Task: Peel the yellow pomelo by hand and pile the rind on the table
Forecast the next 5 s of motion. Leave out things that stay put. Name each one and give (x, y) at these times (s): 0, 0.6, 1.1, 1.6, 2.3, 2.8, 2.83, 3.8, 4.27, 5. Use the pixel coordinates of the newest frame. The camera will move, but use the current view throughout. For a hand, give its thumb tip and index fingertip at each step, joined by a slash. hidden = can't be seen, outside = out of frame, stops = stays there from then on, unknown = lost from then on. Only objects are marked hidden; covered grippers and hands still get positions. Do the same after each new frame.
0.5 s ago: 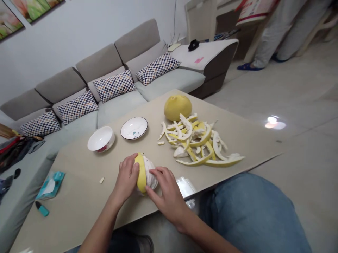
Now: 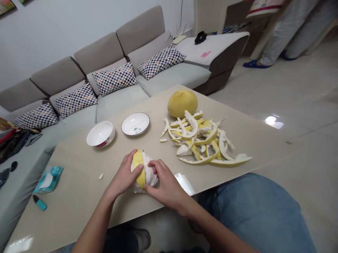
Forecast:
pomelo with exposed white pith: (143, 171) (140, 172) (138, 173) (136, 173) (137, 174) (138, 170) (138, 170) (141, 171) (144, 172) (144, 174)
long yellow rind strip: hidden hidden hidden hidden hidden hidden hidden (144, 169) (143, 152) (150, 165)
tapered yellow rind strip: (137, 167) (137, 168) (136, 170) (135, 169) (138, 170) (138, 165) (138, 165) (144, 169) (143, 169) (146, 171)
left hand: (141, 163)/(137, 150) (140, 165)/(136, 151) (138, 167)/(135, 152) (139, 169)/(134, 152) (140, 166)/(135, 151) (144, 175)/(135, 153) (144, 175)/(135, 154) (149, 181)/(135, 157) (146, 183)/(134, 158) (149, 185)/(140, 161)
right hand: (148, 183)/(147, 168) (146, 180)/(146, 168) (143, 182)/(138, 164) (143, 179)/(136, 167) (149, 180)/(136, 165) (146, 172)/(137, 164) (146, 171)/(137, 164) (150, 170)/(140, 157) (145, 153)/(140, 153) (145, 161)/(141, 160)

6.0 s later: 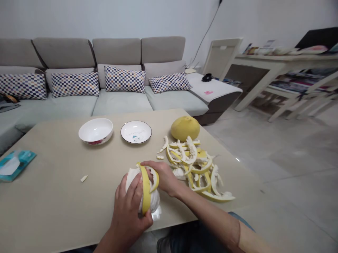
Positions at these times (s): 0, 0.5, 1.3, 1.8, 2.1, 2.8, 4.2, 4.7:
pomelo with exposed white pith: (142, 192) (144, 196) (144, 195) (143, 201) (142, 201) (147, 195) (152, 182) (147, 185)
long yellow rind strip: (156, 178) (161, 182) (157, 170) (148, 165) (153, 161) (168, 148) stops
tapered yellow rind strip: (146, 190) (148, 196) (147, 193) (143, 203) (138, 201) (147, 192) (159, 164) (150, 166)
left hand: (141, 208)/(144, 181) (144, 213)/(147, 190) (144, 214)/(149, 192) (137, 219)/(142, 201) (134, 218)/(137, 200) (135, 199)/(142, 184) (152, 174)/(153, 162) (152, 192)/(143, 168)
right hand: (146, 169)/(141, 165) (147, 174)/(139, 167) (146, 164)/(144, 164) (148, 157)/(152, 164) (161, 150)/(161, 155) (157, 201)/(155, 180) (168, 178)/(159, 165) (161, 184)/(147, 167)

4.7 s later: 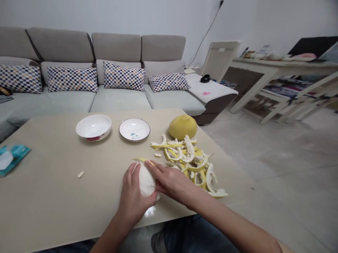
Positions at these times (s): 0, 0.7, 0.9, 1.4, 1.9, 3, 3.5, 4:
pomelo with exposed white pith: (145, 181) (144, 180) (144, 181) (154, 192) (158, 201) (107, 205) (108, 203) (109, 199)
left hand: (149, 188)/(141, 165) (149, 188)/(141, 165) (147, 188)/(140, 165) (154, 201)/(146, 172) (151, 216)/(152, 186) (103, 207)/(98, 188) (101, 206)/(100, 187) (113, 201)/(107, 179)
right hand: (158, 180)/(144, 164) (158, 174)/(148, 165) (154, 167)/(150, 165) (149, 163)/(143, 163) (185, 141)/(181, 136) (115, 204)/(118, 179) (118, 176)/(116, 172) (115, 178)/(115, 190)

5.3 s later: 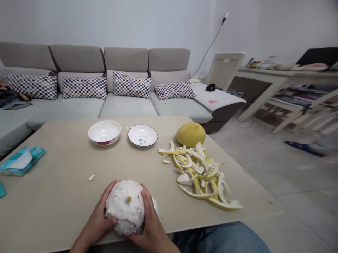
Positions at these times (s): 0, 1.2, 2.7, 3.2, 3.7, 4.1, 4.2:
pomelo with exposed white pith: (127, 207) (122, 186) (119, 185) (122, 181) (121, 182) stops
left hand: (115, 219)/(115, 182) (120, 185)/(121, 169) (127, 194)/(116, 170) (128, 191)/(118, 169) (129, 192)/(118, 169) stops
right hand: (127, 233)/(143, 192) (136, 197)/(133, 184) (126, 189)/(117, 184) (127, 181)/(122, 176) (127, 182)/(122, 178) (125, 176)/(124, 174) (126, 177)/(124, 175)

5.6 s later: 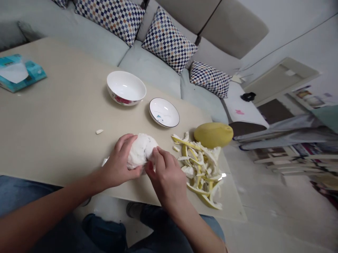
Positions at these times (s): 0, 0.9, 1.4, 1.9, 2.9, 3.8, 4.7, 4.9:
left hand: (138, 165)/(138, 137) (139, 169)/(140, 139) (144, 160)/(142, 135) (141, 161)/(139, 136) (144, 161)/(142, 136) (144, 161)/(141, 136) (140, 161)/(140, 136) (140, 161)/(139, 136)
right hand: (155, 160)/(152, 148) (159, 159)/(155, 152) (161, 155)/(159, 157) (191, 155)/(185, 149) (155, 156)/(154, 148) (158, 151)/(155, 152) (199, 152)/(195, 148) (201, 157)/(200, 149)

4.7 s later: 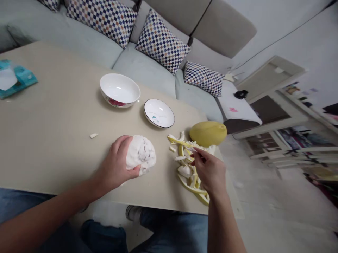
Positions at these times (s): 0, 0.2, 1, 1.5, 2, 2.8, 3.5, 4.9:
right hand: (194, 152)/(190, 148) (197, 157)/(195, 149) (158, 156)/(153, 155) (161, 151)/(158, 153) (188, 156)/(183, 150) (153, 159)/(151, 156) (155, 159)/(151, 159) (157, 155)/(156, 154)

